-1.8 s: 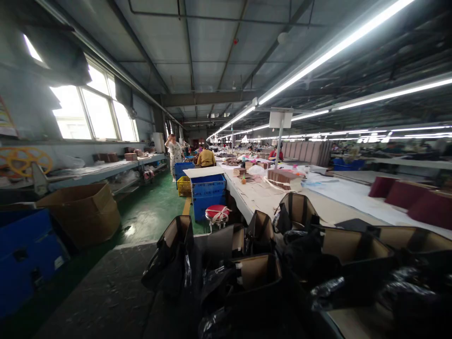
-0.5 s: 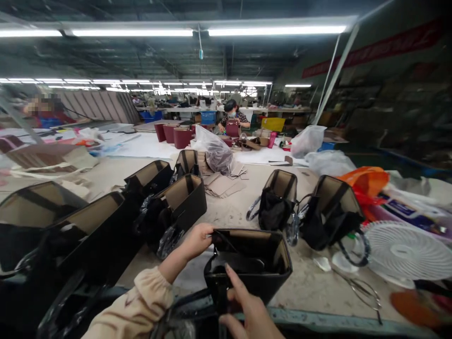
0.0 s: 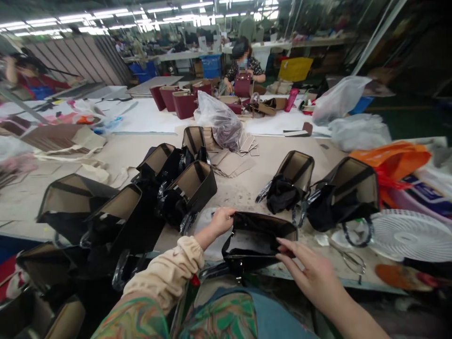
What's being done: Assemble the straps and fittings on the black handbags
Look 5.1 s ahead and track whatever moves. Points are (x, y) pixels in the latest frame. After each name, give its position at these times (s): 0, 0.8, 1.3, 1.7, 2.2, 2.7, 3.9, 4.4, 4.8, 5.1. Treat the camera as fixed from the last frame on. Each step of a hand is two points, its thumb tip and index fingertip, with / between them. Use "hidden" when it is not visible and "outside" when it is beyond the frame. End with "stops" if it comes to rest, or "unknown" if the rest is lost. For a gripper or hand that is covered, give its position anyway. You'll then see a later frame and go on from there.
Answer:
black handbag: (258, 243) (256, 236) (257, 238) (256, 237) stops
left hand: (235, 217)/(239, 219) (237, 221)/(246, 211) (245, 215)/(248, 213) (245, 215)/(248, 213) (244, 215)/(246, 214) (245, 216)/(244, 216) (247, 215)/(245, 215) (246, 214)/(245, 214) stops
right hand: (281, 257)/(275, 240) (252, 215)/(254, 219) (254, 214)/(256, 218) (254, 215)/(257, 219) (241, 211)/(247, 210) (246, 213)/(244, 214) (247, 193)/(248, 206) (245, 208)/(246, 213) (242, 208)/(242, 209) (243, 204)/(245, 211)

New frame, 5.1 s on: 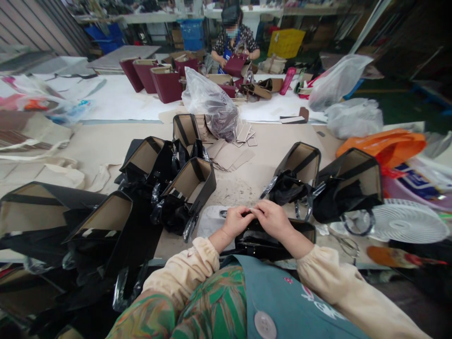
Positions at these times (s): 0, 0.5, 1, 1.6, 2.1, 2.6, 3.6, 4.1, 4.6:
left hand: (255, 214)/(254, 216) (254, 214)/(254, 216) (256, 216)/(254, 216) (255, 215)/(254, 214) (257, 215)/(255, 215) (256, 213)/(257, 212) (257, 214)/(257, 214) (261, 216)/(261, 217) (270, 217)/(271, 211)
right hand: (254, 208)/(255, 214) (252, 210)/(257, 214) (260, 201)/(264, 212) (257, 213)/(255, 214) (261, 212)/(253, 210) (276, 226)/(277, 221) (281, 216)/(286, 223) stops

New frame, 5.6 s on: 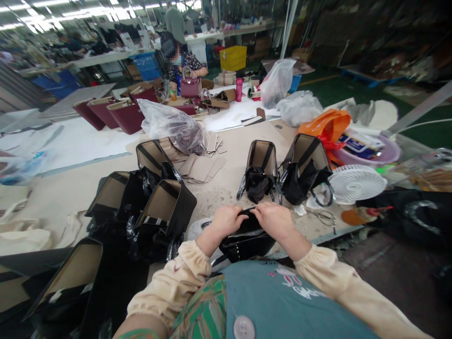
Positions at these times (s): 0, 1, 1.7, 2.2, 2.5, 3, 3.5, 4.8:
black handbag: (247, 238) (247, 233) (247, 232) (248, 233) (249, 233) (250, 234) (251, 236) (258, 237)
left hand: (245, 215)/(241, 215) (242, 206)/(237, 207) (242, 208)/(238, 210) (243, 209)/(238, 211) (244, 210)/(239, 212) (250, 212)/(245, 211) (254, 212)/(249, 211) (265, 210)/(259, 210)
right hand: (254, 210)/(261, 214) (266, 220)/(268, 223) (261, 206)/(264, 209) (262, 204)/(266, 208) (263, 205)/(266, 208) (263, 204)/(267, 208) (264, 206)/(267, 210) (274, 207)/(274, 211)

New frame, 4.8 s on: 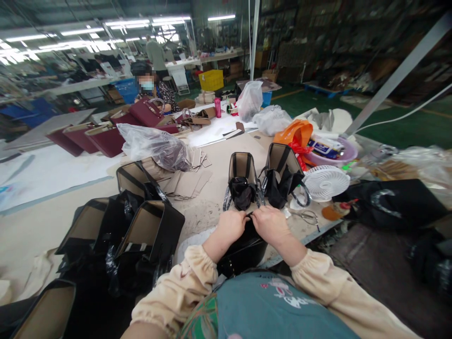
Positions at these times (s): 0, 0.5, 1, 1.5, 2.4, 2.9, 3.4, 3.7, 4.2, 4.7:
left hand: (248, 219)/(244, 219) (247, 217)/(245, 218) (247, 219)/(246, 216) (249, 219)/(246, 219) (240, 217)/(239, 211) (216, 229)/(215, 223) (220, 231)/(220, 230) (220, 231)/(219, 232) stops
right hand: (255, 215)/(256, 218) (258, 214)/(260, 217) (258, 214)/(259, 216) (259, 213)/(260, 216) (258, 215)/(255, 214) (255, 216)/(252, 215) (222, 226)/(227, 228) (216, 229)/(221, 232) (213, 230)/(223, 230) (275, 220)/(276, 211)

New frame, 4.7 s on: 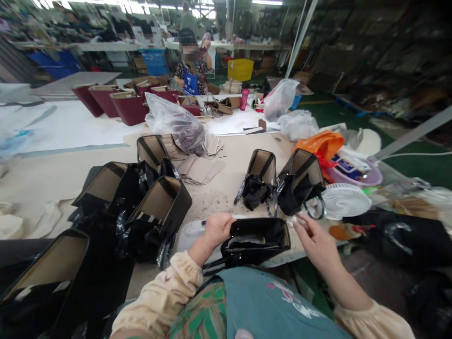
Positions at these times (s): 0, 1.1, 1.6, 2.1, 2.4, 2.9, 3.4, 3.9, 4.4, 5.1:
black handbag: (256, 241) (247, 240) (252, 259) (265, 242) (268, 249) (274, 244) stops
left hand: (235, 219)/(232, 225) (227, 231)/(220, 240) (240, 257)/(239, 273) unknown
right hand: (295, 225)/(295, 217) (268, 260)/(278, 232) (252, 288)/(269, 246) (287, 238)/(276, 226) (290, 237)/(276, 227) (291, 236)/(284, 217) (290, 229)/(286, 224) (299, 230)/(293, 228) (291, 228)/(291, 232) (299, 224)/(293, 222)

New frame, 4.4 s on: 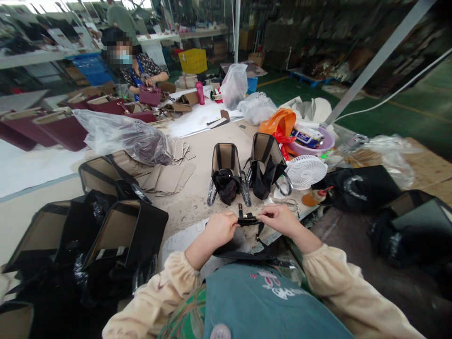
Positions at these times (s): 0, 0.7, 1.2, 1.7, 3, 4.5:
right hand: (257, 216)/(259, 220) (263, 210)/(259, 209) (295, 216)/(299, 225) (312, 222)/(310, 224) (258, 214)/(257, 214) (253, 226)/(252, 205)

